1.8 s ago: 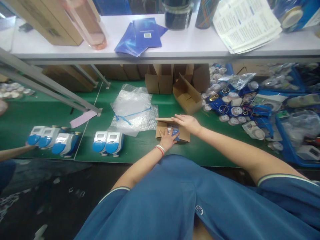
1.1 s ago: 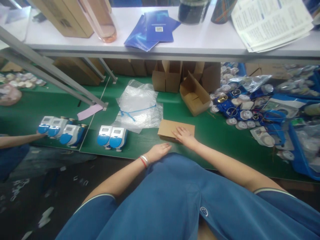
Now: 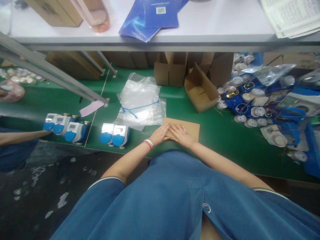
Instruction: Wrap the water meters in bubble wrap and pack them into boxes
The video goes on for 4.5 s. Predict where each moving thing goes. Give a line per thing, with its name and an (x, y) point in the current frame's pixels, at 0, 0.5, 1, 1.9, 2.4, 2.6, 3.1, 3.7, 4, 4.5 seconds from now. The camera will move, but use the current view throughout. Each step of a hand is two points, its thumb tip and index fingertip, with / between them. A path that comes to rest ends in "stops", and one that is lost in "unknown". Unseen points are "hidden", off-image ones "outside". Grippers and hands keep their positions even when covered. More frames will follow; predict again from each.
brown cardboard box: (182, 131) (180, 133) (179, 132) (182, 130) (185, 128) (187, 123) (202, 127) (187, 135) (183, 132) (203, 141)
brown cardboard box: (201, 89) (201, 89) (201, 89) (201, 89) (201, 89) (201, 89) (201, 89) (183, 106) (168, 102) (168, 102)
left hand: (171, 138)/(171, 125) (167, 137)/(167, 125) (168, 137)/(169, 126) (173, 125)/(172, 117) (171, 124)/(173, 126) (174, 120)/(179, 121) (191, 119)/(193, 120) (182, 127)/(187, 128) (175, 140)/(177, 143) (198, 143)/(198, 137)
right hand: (171, 139)/(168, 129) (173, 139)/(166, 134) (173, 139)/(166, 134) (172, 139)/(171, 127) (182, 133)/(182, 122) (192, 126)/(195, 113) (218, 122)/(214, 120) (195, 130)/(199, 123) (180, 144)/(182, 134) (210, 141)/(215, 139)

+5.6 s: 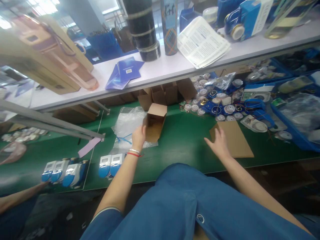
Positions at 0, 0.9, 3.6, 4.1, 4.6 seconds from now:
brown cardboard box: (155, 123) (187, 137) stops
bubble wrap bag: hidden (138, 137) (149, 141) (152, 140) (146, 158)
tied bundle of bubble wrap: (129, 127) (129, 127) (125, 117) (132, 124) (132, 124)
left hand: (144, 127)/(144, 128) (138, 144)/(140, 139) (105, 117)/(109, 117) (137, 129)/(145, 132) (130, 163)/(132, 163)
right hand: (206, 138)/(217, 128) (198, 141)/(205, 134) (151, 146)/(153, 151) (149, 145)/(150, 145) unknown

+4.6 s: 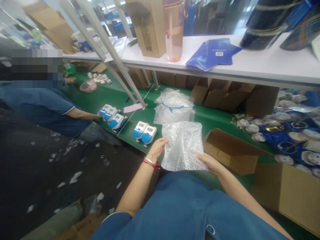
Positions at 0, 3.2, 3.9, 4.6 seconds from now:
bubble wrap bag: (183, 146) (115, 160) (104, 176) (105, 172)
left hand: (169, 141)/(169, 142) (100, 173)/(100, 174) (100, 179)/(101, 180) (102, 174)/(103, 176)

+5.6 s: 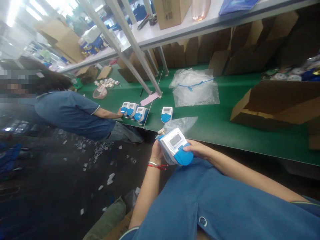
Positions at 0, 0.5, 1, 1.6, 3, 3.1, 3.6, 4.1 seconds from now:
blue and white water meter: (177, 147) (182, 150) (216, 131) (269, 101) (280, 90) (281, 89) (258, 112) (262, 108)
bubble wrap bag: (164, 145) (173, 138) (231, 99) (272, 78) (277, 67) (262, 85) (245, 106) (230, 106)
right hand: (184, 150)/(175, 145) (188, 156)/(186, 143) unknown

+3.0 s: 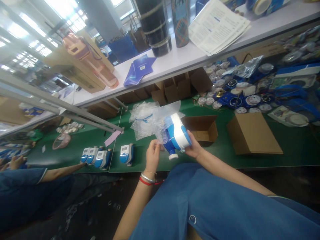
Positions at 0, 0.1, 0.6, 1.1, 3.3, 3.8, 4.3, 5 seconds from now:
blue and white water meter: (175, 135) (176, 134) (166, 157) (165, 156) (191, 132) (193, 131) (195, 130) (191, 131)
bubble wrap bag: (164, 123) (163, 135) (152, 157) (152, 153) (198, 130) (198, 130) (197, 129) (192, 130)
left hand: (160, 145)/(161, 145) (163, 149)/(164, 149) (149, 139)/(151, 137) (149, 144)/(151, 142) (179, 135)/(177, 129) (178, 134)/(179, 130) (192, 139)/(186, 128) (200, 132)/(201, 129)

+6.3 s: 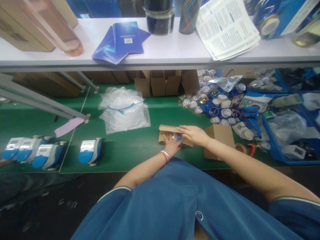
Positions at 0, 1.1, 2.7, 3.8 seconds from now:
brown cardboard box: (175, 136) (179, 136) (155, 143) (155, 143)
blue and white water meter: (90, 151) (90, 151) (86, 153) (62, 147)
left hand: (180, 147)/(184, 138) (169, 144)/(172, 136) (81, 153)/(75, 153) (80, 140)/(84, 136)
right hand: (185, 135)/(178, 129) (178, 145)/(174, 137) unknown

